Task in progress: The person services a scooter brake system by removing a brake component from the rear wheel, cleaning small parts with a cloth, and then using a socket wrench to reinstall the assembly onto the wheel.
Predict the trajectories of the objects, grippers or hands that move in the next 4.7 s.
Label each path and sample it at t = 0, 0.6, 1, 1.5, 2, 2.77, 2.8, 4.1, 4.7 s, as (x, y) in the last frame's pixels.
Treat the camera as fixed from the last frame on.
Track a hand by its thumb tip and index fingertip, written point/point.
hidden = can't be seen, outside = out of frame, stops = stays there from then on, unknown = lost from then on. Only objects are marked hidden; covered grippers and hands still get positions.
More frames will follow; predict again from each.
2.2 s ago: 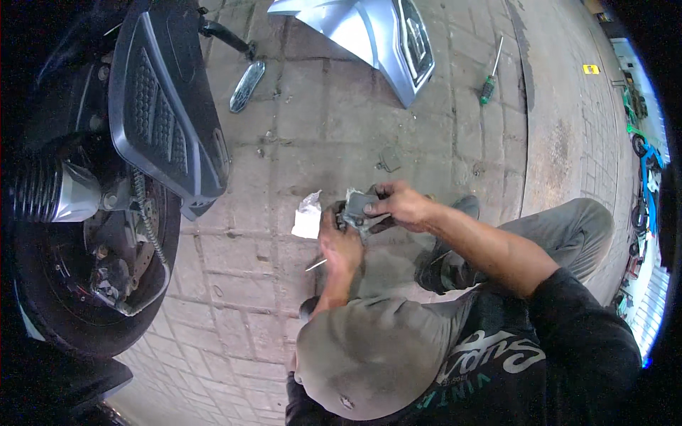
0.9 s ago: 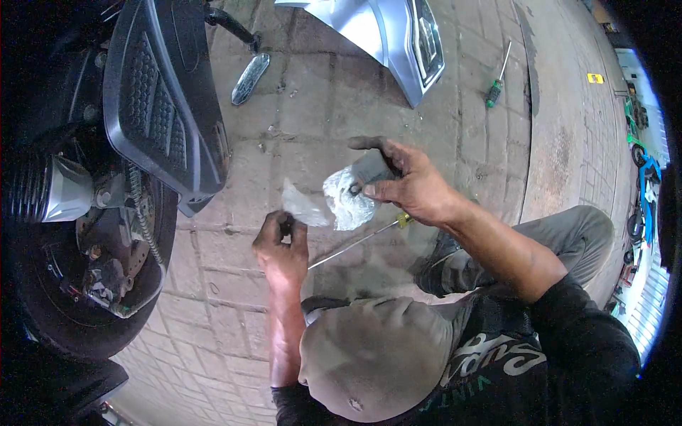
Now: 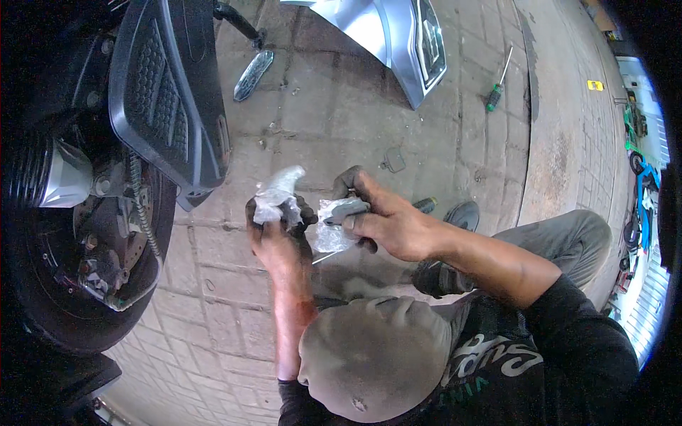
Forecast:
flat grey brake part: (348, 211) (347, 215) (372, 250) (342, 204) (337, 200) (328, 204) (330, 203) (329, 217) (341, 209)
crumpled white plastic scrap: (277, 196) (308, 186) (304, 182) (309, 192) (311, 193) hidden hidden hidden hidden
crinkled clear plastic wrapper: (336, 227) (339, 192) (335, 230) (330, 194) hidden hidden hidden (337, 236) hidden
left hand: (281, 200)/(276, 190) (306, 195)/(300, 185) (305, 199)/(299, 190) (305, 208)/(306, 196) (311, 201)/(307, 198) (305, 203)/(305, 197) (305, 203)/(304, 198) (309, 211)/(311, 206) (323, 212)/(322, 208)
right hand: (342, 227)/(341, 206) (357, 226)/(346, 197) (368, 240)/(339, 237) (353, 213)/(342, 193) (346, 210)/(341, 191) (332, 207)/(321, 192) (330, 205)/(318, 188) (350, 224)/(333, 213) (349, 212)/(343, 192)

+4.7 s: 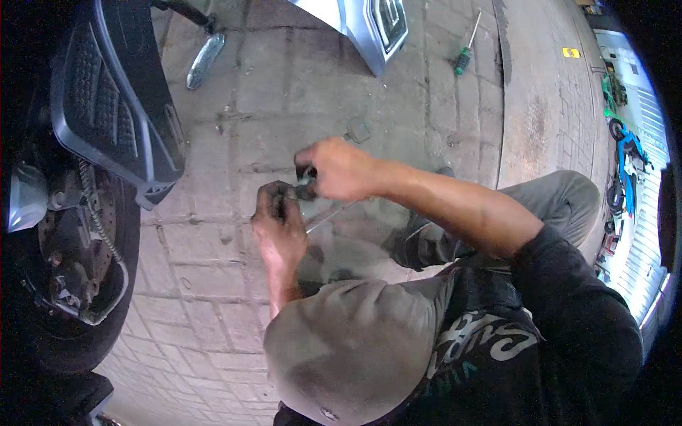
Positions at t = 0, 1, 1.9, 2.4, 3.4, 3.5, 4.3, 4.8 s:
flat grey brake part: (306, 190) (299, 176) (306, 172) (303, 167) hidden hidden hidden hidden
left hand: (286, 194)/(285, 190) (281, 180)/(274, 170) (288, 179)/(278, 168) (296, 178)/(287, 156) (290, 139)/(294, 111) (363, 11)/outside outside outside
right hand: (314, 191)/(306, 172) (316, 186)/(312, 175) (302, 175)/(310, 163) (304, 171)/(304, 161) (338, 60)/(321, 51) outside unknown

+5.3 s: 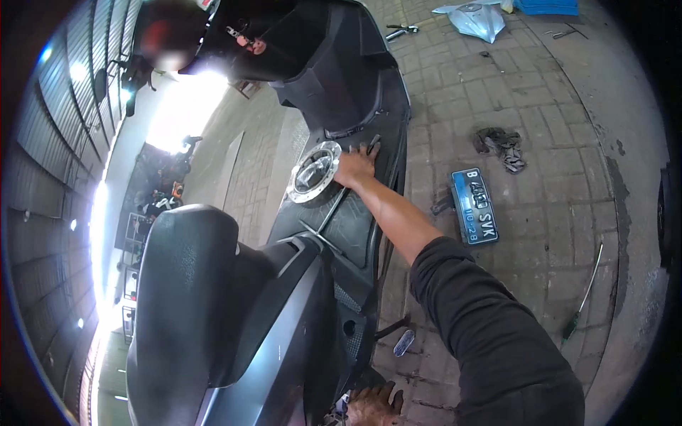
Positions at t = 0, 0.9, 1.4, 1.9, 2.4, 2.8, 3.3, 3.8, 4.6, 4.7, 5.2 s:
T-handle socket wrench: (339, 200) (339, 200) (339, 200) (339, 200) (339, 200) (339, 200) (339, 200) (356, 185) (521, 250) (556, 323) outside
left hand: (400, 392)/(391, 383) (400, 392)/(391, 382) (399, 390)/(390, 377) (394, 392)/(386, 375) (387, 399)/(379, 381) (394, 389)/(384, 378) (393, 382)/(387, 375) (408, 383)/(400, 375) outside/(418, 423) outside/(429, 424) outside/(354, 416)
right hand: (342, 168)/(346, 155) (336, 167)/(346, 141) (332, 166)/(331, 152) (335, 160)/(334, 158) (493, 221)/(490, 218) (591, 190)/(588, 189) (559, 250)/(557, 247) (338, 218)/(339, 207) (560, 262)/(567, 225) (582, 336)/(578, 326) outside

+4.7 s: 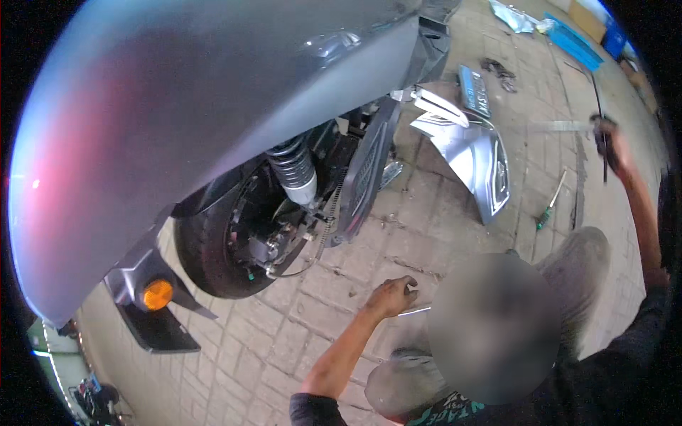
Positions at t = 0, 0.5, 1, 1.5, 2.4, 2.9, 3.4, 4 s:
T-handle socket wrench: (570, 127) (404, 280) (368, 276) (373, 270) (481, 275) (447, 280) (396, 286) (368, 296)
left hand: (417, 294)/(414, 288) (345, 255)/(333, 238) (313, 243)/(313, 232) (362, 251)/(388, 253) (385, 227)/(374, 220) (339, 267)/(344, 262) (287, 278)/(298, 268) (288, 264)/(286, 252)
right hand: (596, 120)/(588, 125) (447, 302)/(436, 289) (412, 303)/(404, 280) (436, 303)/(443, 283) (527, 284)/(522, 286) (494, 288)/(493, 282) (454, 294)/(450, 286) (418, 322)/(411, 304)

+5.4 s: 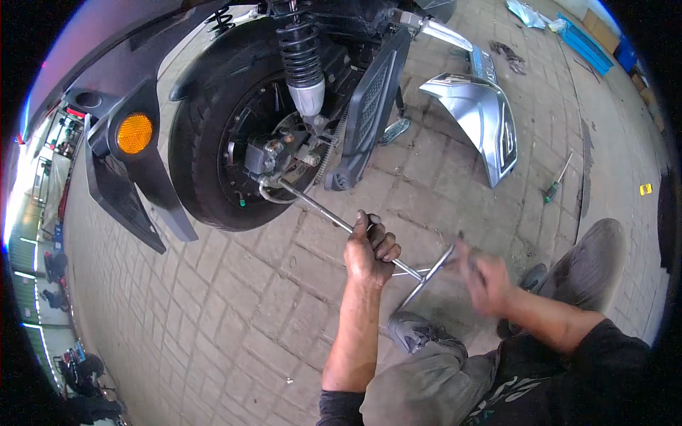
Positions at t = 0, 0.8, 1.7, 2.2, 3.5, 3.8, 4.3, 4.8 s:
T-handle socket wrench: (352, 229) (378, 238) (369, 233) (373, 228) (364, 222) (387, 188) (381, 177) (380, 175)
left hand: (358, 211)/(374, 222) (303, 192)/(316, 192) (321, 200)/(327, 196) (318, 194)/(324, 190) (345, 192)/(352, 194) (348, 157)/(340, 145) (381, 146)/(403, 148) (373, 149)/(389, 160)
right hand: (452, 288)/(448, 280) (440, 282)/(434, 261) (444, 269)/(440, 267) (449, 273)/(453, 252) (450, 282)/(446, 267) (459, 247)/(455, 222) (448, 237)/(445, 215) (477, 251)/(479, 243)

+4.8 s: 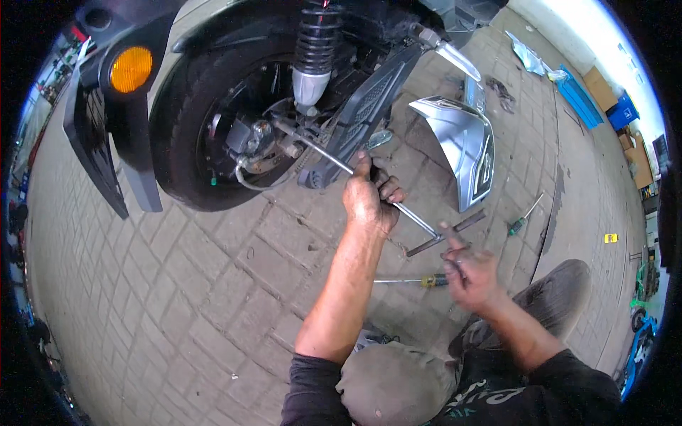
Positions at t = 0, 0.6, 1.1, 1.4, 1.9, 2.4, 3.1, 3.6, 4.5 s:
T-handle socket wrench: (362, 178) (363, 182) (356, 186) (365, 190) (343, 224) (337, 215) (326, 224) (323, 232) (304, 246)
left hand: (360, 151)/(375, 165) (341, 173)/(371, 165) (357, 225)/(417, 202) (366, 209)/(411, 206) (282, 174)/(285, 167) (277, 175)/(274, 161) (370, 291)/(371, 281) (316, 291)/(309, 274) (433, 280)/(441, 251)
right hand: (446, 267)/(450, 260) (441, 242)/(415, 218) (432, 239)/(428, 225) (418, 239)/(425, 229) (397, 269)/(384, 243) (407, 258)/(385, 229) (391, 254)/(373, 270) (360, 301)/(366, 264) (373, 313)/(367, 301)

